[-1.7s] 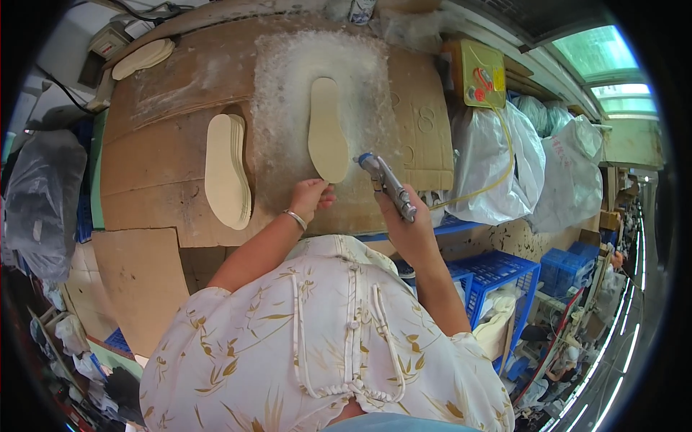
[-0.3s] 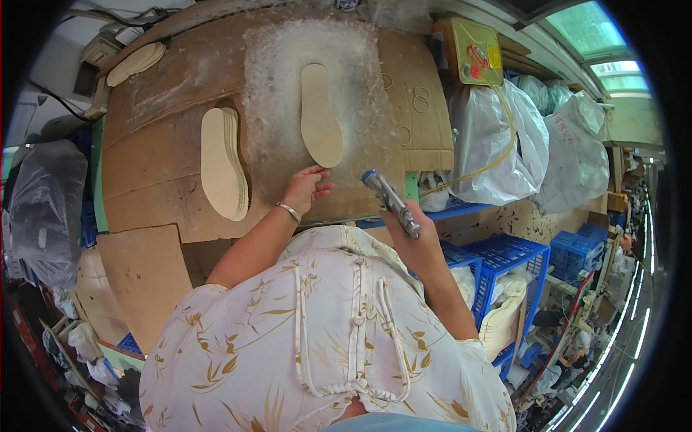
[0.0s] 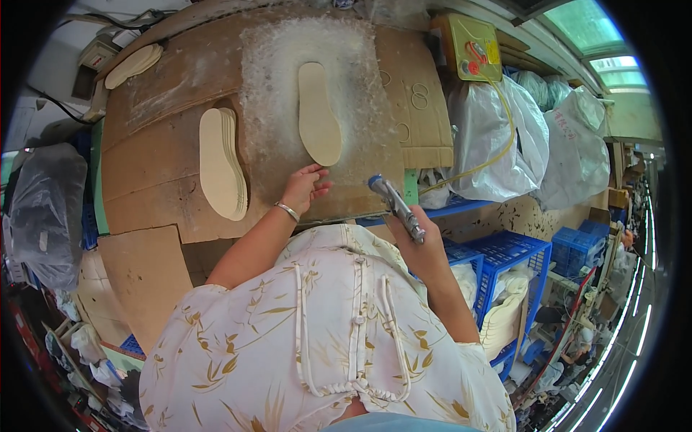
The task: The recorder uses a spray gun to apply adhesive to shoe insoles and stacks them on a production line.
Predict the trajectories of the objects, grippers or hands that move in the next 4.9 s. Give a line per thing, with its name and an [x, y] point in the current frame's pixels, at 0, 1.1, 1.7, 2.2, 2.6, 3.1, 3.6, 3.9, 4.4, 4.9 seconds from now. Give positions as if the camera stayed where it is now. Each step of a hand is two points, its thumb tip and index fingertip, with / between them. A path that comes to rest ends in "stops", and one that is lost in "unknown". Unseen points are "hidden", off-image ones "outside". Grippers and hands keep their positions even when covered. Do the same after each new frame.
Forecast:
metal spray gun with blue nozzle: [398, 207] [395, 190] [404, 185] [336, 196] [293, 231] [289, 238] [306, 234] [343, 227] [377, 198] [407, 203]
cream shoe insole: [318, 114] [318, 114] [266, 105] [121, 316] [141, 363] [166, 363] [163, 358] stops
cream shoe insole: [217, 164] [217, 164] [217, 164] [217, 164] [217, 164] [217, 164] [217, 164] [217, 164] [245, 135] [310, 107]
left hand: [319, 175]/[323, 167] [320, 167]/[323, 165] [252, 157]/[255, 150] [144, 326]/[144, 324] [151, 365]/[152, 365] [186, 361]/[189, 358] [203, 263]/[205, 256] [233, 198]/[217, 193] [246, 179]/[243, 175] [306, 146]/[305, 144]
right hand: [391, 223]/[400, 221] [392, 206]/[397, 203] [401, 203]/[400, 198] [343, 208]/[348, 214] [297, 241]/[307, 244] [295, 252]/[302, 245] [305, 248]/[313, 249] [341, 241]/[344, 241] [375, 211]/[378, 213] [402, 214]/[403, 214]

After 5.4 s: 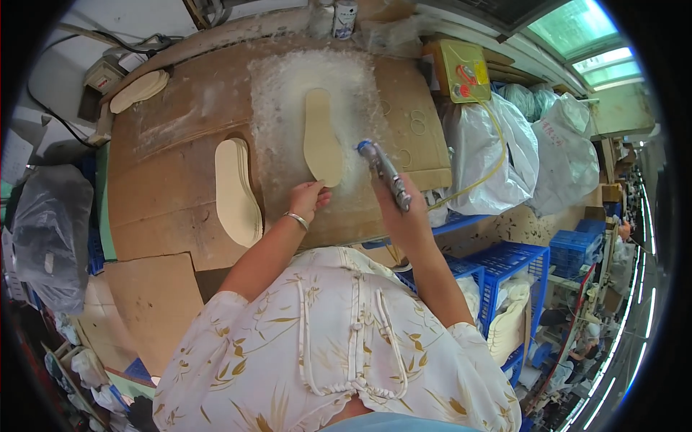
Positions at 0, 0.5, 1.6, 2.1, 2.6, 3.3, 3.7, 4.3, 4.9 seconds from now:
metal spray gun with blue nozzle: [386, 174] [383, 174] [392, 188] [388, 202] [386, 213] [381, 233] [383, 238] [382, 248] [401, 224]
right hand: [377, 186]/[385, 186] [374, 188]/[382, 191] [383, 202]/[390, 203] [380, 218]/[387, 217] [380, 228]/[386, 225] [378, 245]/[387, 243] [377, 252]/[385, 249] [377, 260]/[384, 257] [395, 240]/[397, 229]

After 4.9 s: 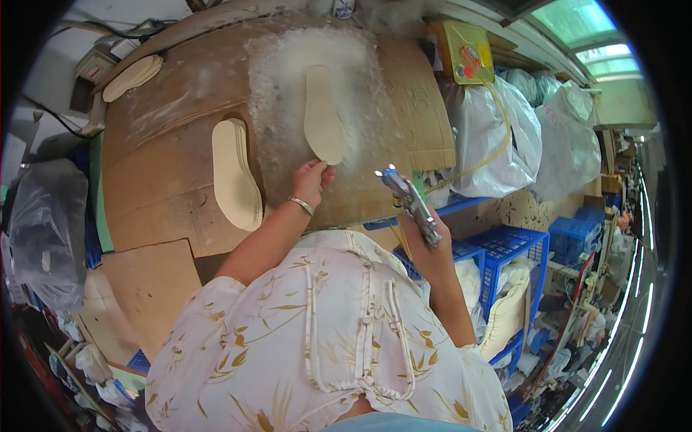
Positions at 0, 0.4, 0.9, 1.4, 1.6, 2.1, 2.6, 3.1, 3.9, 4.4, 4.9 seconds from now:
metal spray gun with blue nozzle: [411, 204] [400, 195] [341, 215] [334, 241] [334, 247] [336, 244] [362, 236] [391, 204] [411, 206] [404, 180] [394, 138]
cream shoe insole: [323, 116] [283, 107] [143, 336] [154, 368] [164, 370] [169, 366] [169, 366] [169, 366] hidden hidden hidden
cream shoe insole: [232, 175] [232, 175] [232, 175] [232, 175] [232, 175] [232, 175] [232, 175] [233, 179] [307, 106] [318, 116] [318, 116]
left hand: [324, 161]/[325, 161] [277, 157]/[279, 150] [180, 339]/[177, 337] [177, 364]/[175, 364] [182, 364]/[181, 364] [192, 360]/[192, 358] [242, 211]/[226, 210] [238, 217]/[226, 215] [304, 142]/[301, 134] [324, 162]/[324, 166] [325, 165]/[328, 168]
right hand: [405, 221]/[406, 209] [400, 209]/[396, 211] [348, 227]/[352, 229] [338, 252]/[341, 247] [338, 256]/[342, 256] [341, 256]/[343, 252] [360, 250]/[363, 249] [391, 219]/[394, 219] [408, 217]/[408, 220] [402, 194]/[401, 190] [384, 150]/[390, 154]

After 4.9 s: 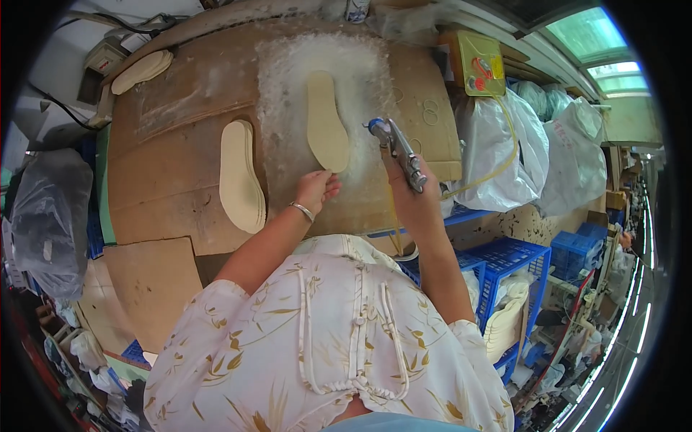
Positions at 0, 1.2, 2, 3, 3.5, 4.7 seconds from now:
metal spray gun with blue nozzle: [399, 152] [402, 170] [394, 192] [388, 214] [392, 218] [401, 209]
right hand: [388, 165]/[393, 168] [391, 184]/[398, 185] [387, 207]/[394, 205] [385, 227]/[393, 225] [386, 233]/[395, 231] [394, 222]/[402, 223]

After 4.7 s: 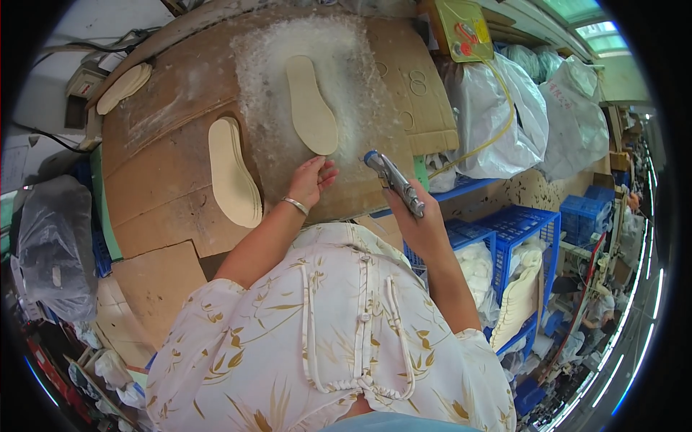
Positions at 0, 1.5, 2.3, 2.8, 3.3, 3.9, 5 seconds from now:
metal spray gun with blue nozzle: [396, 183] [316, 220] [301, 254] [329, 230] [385, 195] [422, 188] [386, 133]
cream shoe insole: [310, 105] [159, 358] [180, 360] [182, 359] [182, 359] [182, 359] hidden
cream shoe insole: [230, 173] [230, 173] [230, 173] [230, 173] [228, 174] [315, 104] [315, 109]
left hand: [322, 160]/[324, 159] [174, 357]/[173, 355] [202, 355]/[205, 352] [227, 246]/[218, 241] [240, 208]/[234, 208] [309, 136]/[306, 136] [324, 157]/[326, 161]
right hand: [390, 197]/[399, 197] [323, 229]/[331, 233] [305, 261]/[314, 263] [328, 243]/[335, 244] [384, 210]/[386, 210] [418, 200]/[418, 200] [379, 145]/[388, 149]

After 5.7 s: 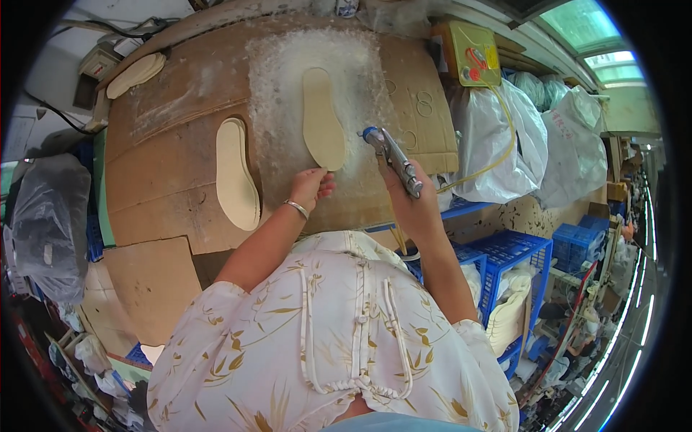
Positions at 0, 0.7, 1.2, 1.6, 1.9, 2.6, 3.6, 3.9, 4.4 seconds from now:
metal spray gun with blue nozzle: [394, 160] [396, 175] [389, 193] [396, 198] [396, 210] [396, 221] [396, 210] [403, 203] [405, 196]
cream shoe insole: [322, 120] [323, 119] [322, 119] [322, 119] [322, 119] [322, 119] [322, 119] [322, 119] [290, 114]
left hand: [325, 169]/[328, 172] [324, 170]/[327, 172] [324, 170]/[327, 172] [324, 170]/[327, 172] [324, 171]/[327, 172] [321, 179]/[325, 171] [322, 172]/[325, 171] [323, 166]/[325, 166] [279, 151]/[282, 145]
right hand: [384, 176]/[391, 178] [386, 193]/[392, 192] [384, 208]/[391, 207] [387, 216]/[395, 213] [388, 224]/[396, 222] [388, 237]/[395, 234] [390, 224]/[398, 223] [398, 220]/[402, 213] [404, 211]/[400, 211]

